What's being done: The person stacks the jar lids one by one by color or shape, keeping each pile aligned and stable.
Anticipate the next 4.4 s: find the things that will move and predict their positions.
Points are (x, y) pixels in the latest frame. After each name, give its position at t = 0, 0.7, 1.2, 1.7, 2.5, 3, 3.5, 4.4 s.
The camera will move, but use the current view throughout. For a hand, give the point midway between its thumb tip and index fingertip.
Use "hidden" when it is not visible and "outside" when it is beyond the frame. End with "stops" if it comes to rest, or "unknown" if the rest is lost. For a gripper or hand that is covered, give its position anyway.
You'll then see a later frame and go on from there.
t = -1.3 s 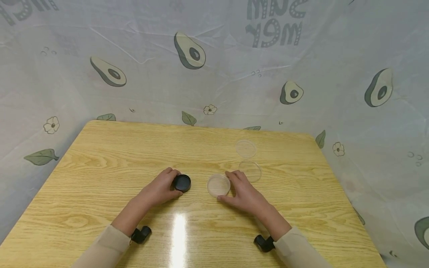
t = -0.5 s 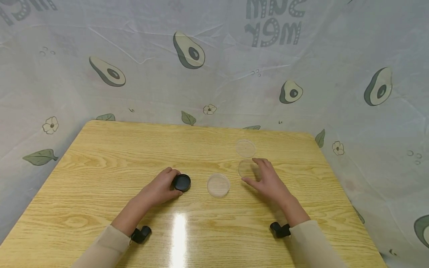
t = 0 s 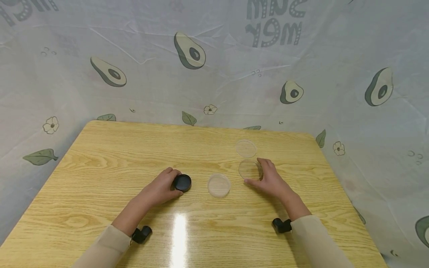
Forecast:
clear glass round lid: (250, 171) (250, 171) (250, 173) (252, 177) (255, 186) stops
right hand: (256, 169) (254, 169) (254, 171) (256, 175) (260, 186) (261, 188) stops

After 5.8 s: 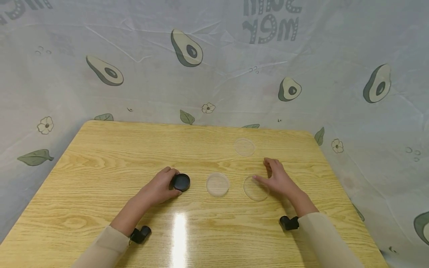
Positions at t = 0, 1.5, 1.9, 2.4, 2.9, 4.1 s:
translucent plastic round lid: (245, 147) (245, 147) (245, 147) (246, 147) (246, 149) (252, 165)
right hand: (263, 167) (251, 149) (251, 148) (252, 149) (252, 150) (260, 166)

